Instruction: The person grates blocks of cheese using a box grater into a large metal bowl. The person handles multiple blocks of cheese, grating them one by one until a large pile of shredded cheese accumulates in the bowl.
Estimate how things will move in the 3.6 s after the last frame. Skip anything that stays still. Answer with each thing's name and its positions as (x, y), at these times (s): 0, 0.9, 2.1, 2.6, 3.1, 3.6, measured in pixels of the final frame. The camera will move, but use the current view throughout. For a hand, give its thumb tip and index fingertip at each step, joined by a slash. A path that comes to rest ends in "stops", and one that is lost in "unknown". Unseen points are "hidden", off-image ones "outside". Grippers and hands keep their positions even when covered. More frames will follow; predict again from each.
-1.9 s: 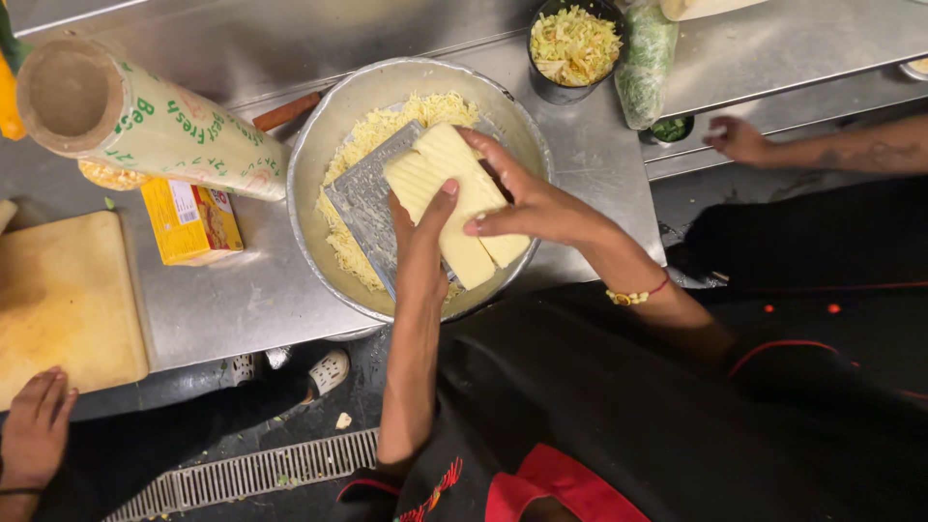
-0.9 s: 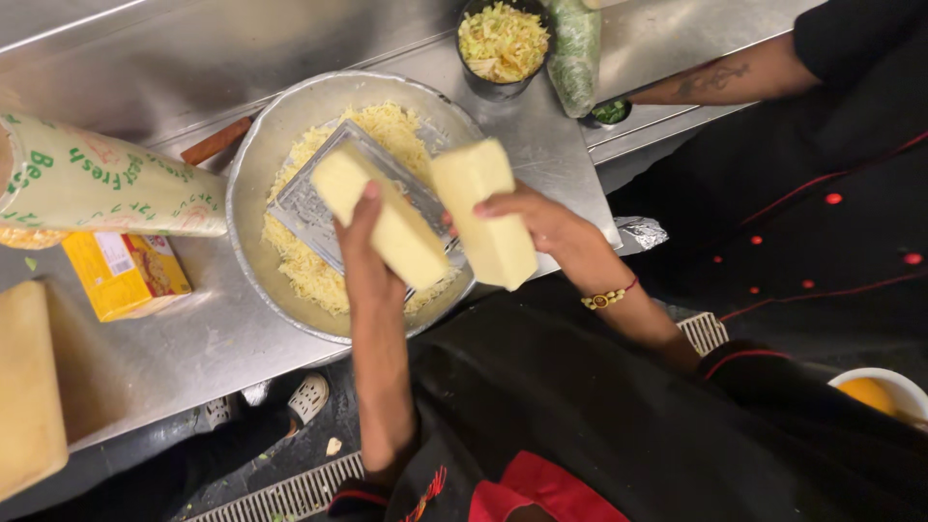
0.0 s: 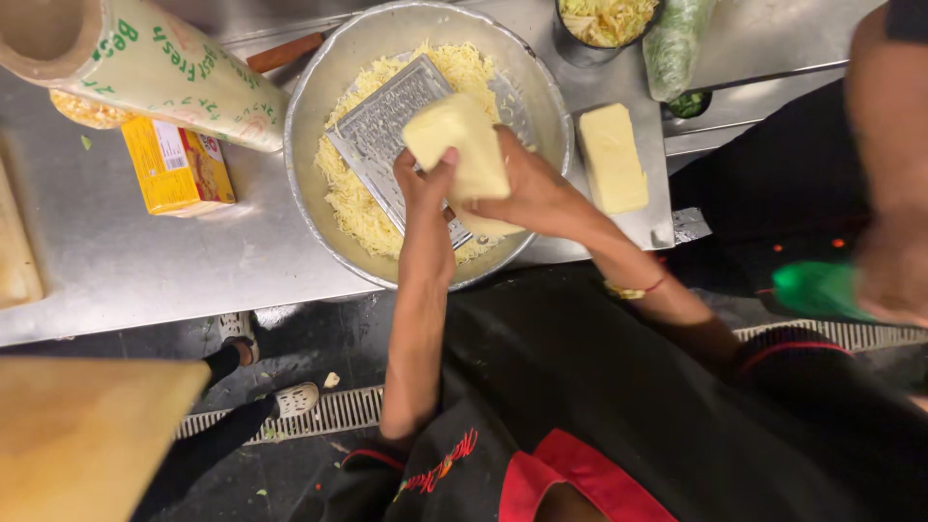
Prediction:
metal box grater: (389, 145) (389, 145) (399, 164) (381, 173) (395, 192) (409, 189)
thick pale cheese chunk: (457, 148) (529, 205) (613, 163) stops
small pale cheese chunk: (486, 220) (460, 190) (450, 185) (463, 181) hidden hidden
left hand: (447, 152)/(416, 136) (432, 121)/(462, 145) (464, 228)/(430, 223) (422, 206)/(437, 187) (429, 218)/(458, 217) (419, 218)/(444, 213)
right hand: (480, 205)/(476, 135) (552, 208)/(505, 170) (452, 197)/(435, 162) (461, 194)/(434, 168) (407, 169)/(376, 144) (345, 100)/(363, 97)

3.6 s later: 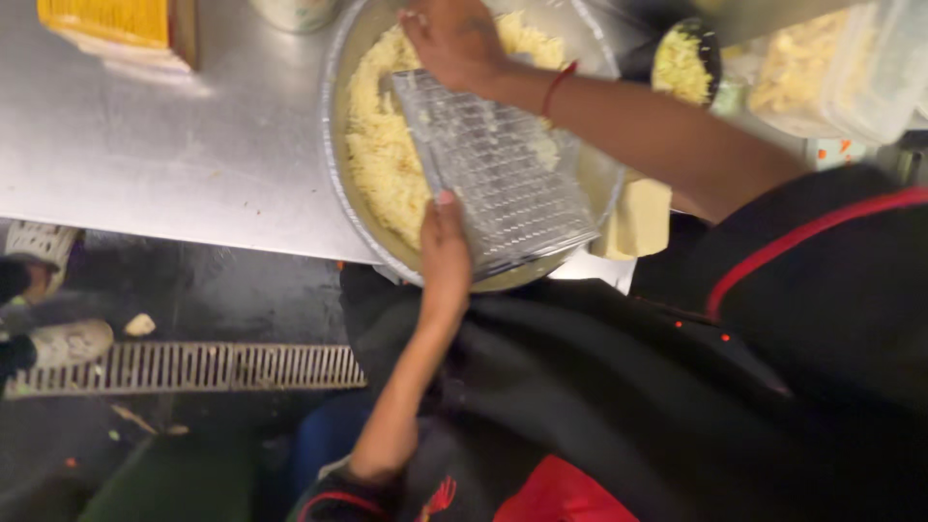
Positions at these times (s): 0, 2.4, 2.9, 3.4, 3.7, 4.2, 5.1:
metal box grater: (493, 174) (479, 187) (468, 194) (470, 175) (468, 185) (483, 184) (481, 188)
left hand: (445, 195)/(454, 194) (419, 200)/(439, 197) (424, 228)/(449, 241) (402, 187)/(424, 186) (411, 203)/(436, 208) (426, 208)/(440, 212) (411, 197)/(429, 203)
right hand: (398, 13)/(412, 20) (491, 135)/(474, 106) unknown

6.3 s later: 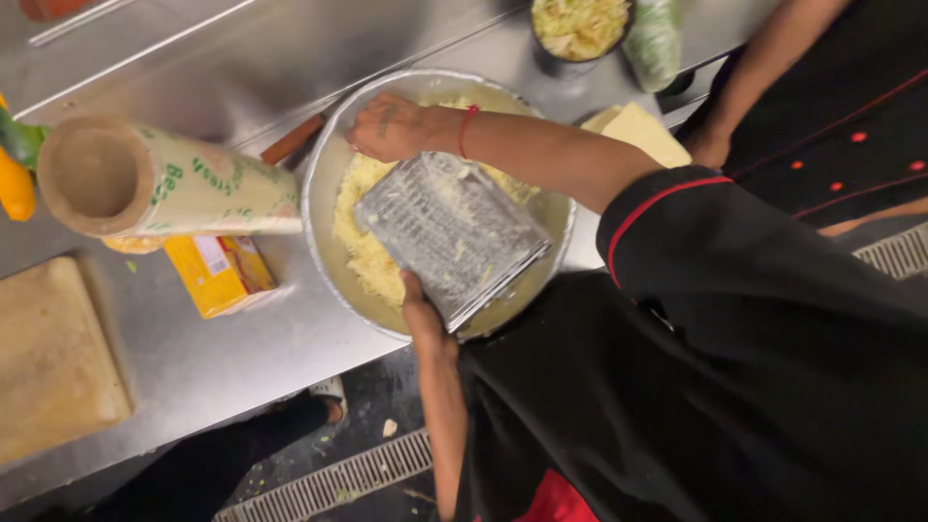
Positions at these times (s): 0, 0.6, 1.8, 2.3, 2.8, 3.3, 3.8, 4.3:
metal box grater: (450, 235) (435, 227) (457, 214) (482, 218) (480, 217) (447, 219) (439, 212) (439, 212)
thick pale cheese chunk: (645, 138) (624, 140) (409, 228) (424, 220) (441, 212) (458, 204) (506, 181) (444, 226)
flat torn cheese piece: hidden hidden hidden hidden hidden hidden (548, 142) (643, 132)
left hand: (404, 272)/(424, 255) (413, 278)/(413, 267) (448, 257)/(470, 256) (457, 259)/(478, 259) (445, 260)/(470, 256) (457, 256)/(413, 266) (496, 221)/(472, 206) (464, 219)/(451, 217)
right hand: (352, 150)/(372, 145) (598, 181)/(618, 117) (443, 225)/(413, 206) unknown

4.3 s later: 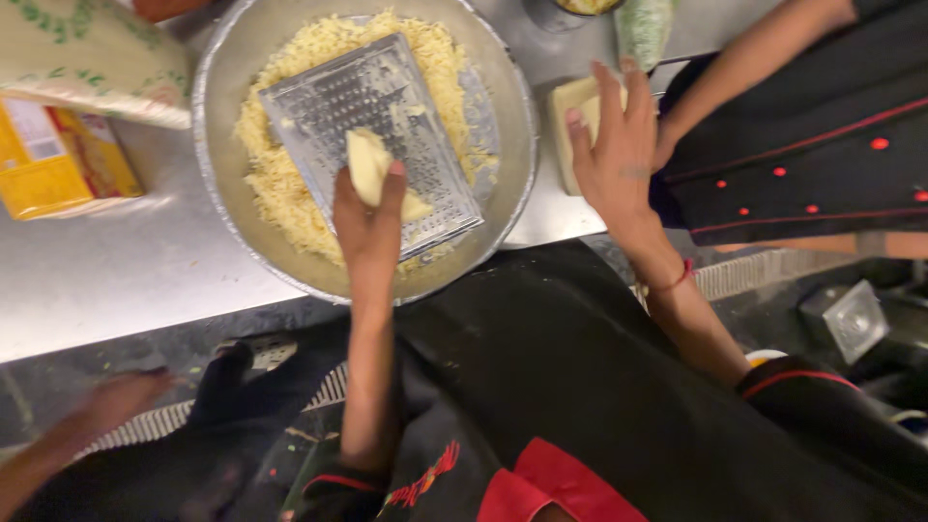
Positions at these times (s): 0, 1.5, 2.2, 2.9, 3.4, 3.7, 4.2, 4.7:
thick pale cheese chunk: (373, 167) (568, 286) (504, 318) (466, 337) (526, 301) (542, 198) (517, 171) (494, 203)
flat torn cheese piece: (597, 113) (622, 189) (526, 194) (581, 259) (633, 147) stops
left hand: (397, 163)/(381, 157) (575, 302)/(570, 283) (572, 213)/(564, 207) (477, 334)/(470, 324) (540, 279)/(530, 279) (511, 191)/(538, 174) (391, 249)/(329, 224) (364, 225)/(348, 210)
right hand: (542, 133)/(558, 87) (625, 257)/(630, 242) (527, 190)/(533, 174) (577, 263)/(561, 247) (586, 145)/(580, 130) (588, 141)/(592, 112) (532, 156)/(504, 148) (489, 204)/(481, 164)

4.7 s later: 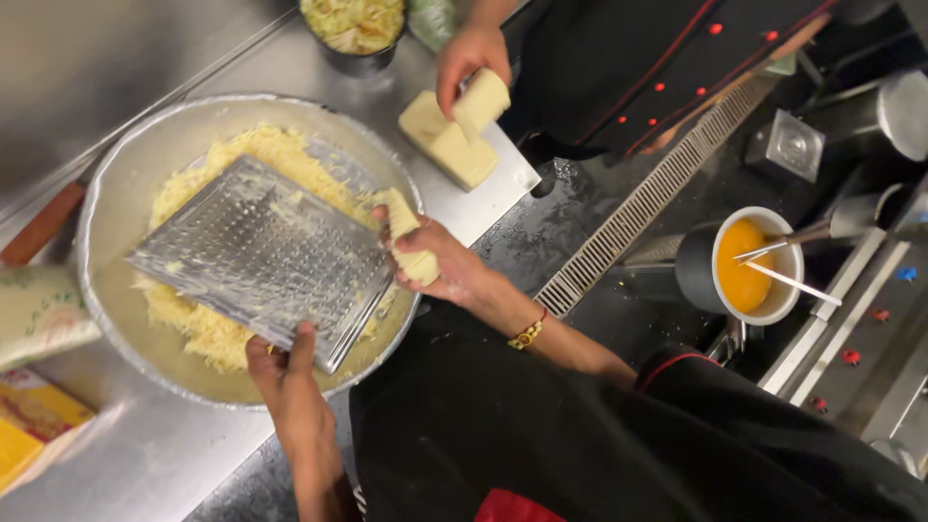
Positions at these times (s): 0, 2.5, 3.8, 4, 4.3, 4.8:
metal box grater: (268, 261) (317, 268) (250, 243) (229, 226) (407, 200) (407, 200)
thick pale cheese chunk: (407, 239) hidden (181, 137) (344, 179) (372, 285) (341, 471)
left hand: (307, 327)/(286, 323) (312, 313)/(341, 297) (266, 280)/(292, 258) (267, 280)/(290, 261) (240, 349)/(260, 331) (279, 440)/(307, 408)
right hand: (402, 243)/(378, 214) (187, 231)/(200, 220) (134, 98)/(170, 152) (306, 99)/(305, 161) (336, 200)/(324, 251) (312, 469)/(320, 488)

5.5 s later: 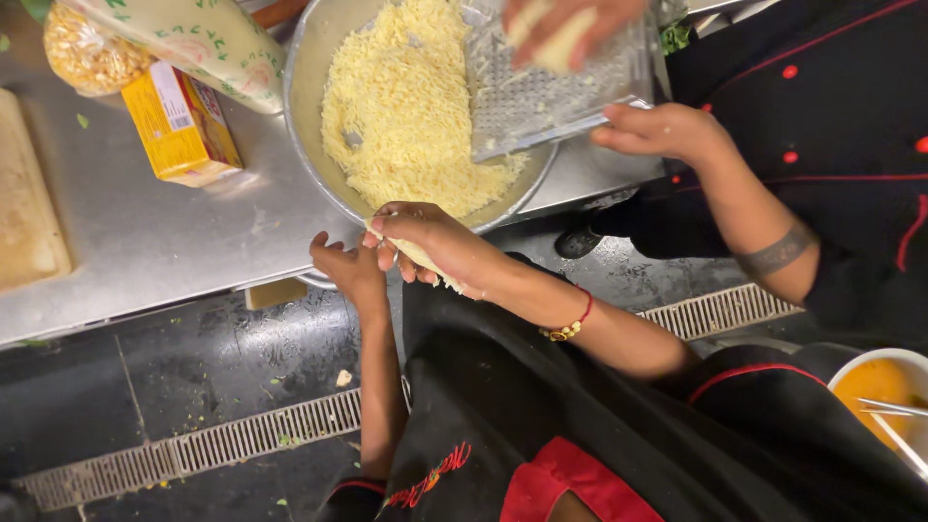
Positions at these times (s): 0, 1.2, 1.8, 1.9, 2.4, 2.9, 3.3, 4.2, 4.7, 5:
thick pale cheese chunk: (418, 258) (327, 209) (399, 165) (398, 142) (392, 43) (398, 172) (424, 169) (419, 173) (416, 175) (440, 189)
left hand: (366, 232)/(323, 232) (382, 232)/(384, 228) (380, 207)/(362, 196) (381, 210)/(361, 197) (380, 211)/(358, 202) (369, 208)/(354, 197) (369, 207)/(353, 191) (375, 206)/(355, 191) (362, 203)/(348, 190) (364, 205)/(350, 195)
right hand: (378, 222)/(372, 244) (283, 170)/(286, 196) (382, 169)/(388, 154) (410, 156)/(425, 108) (383, 94)/(373, 17) (396, 200)/(376, 171) (417, 172)/(418, 151) (408, 197)/(400, 163) (404, 181)/(405, 163) (436, 140)/(412, 159)

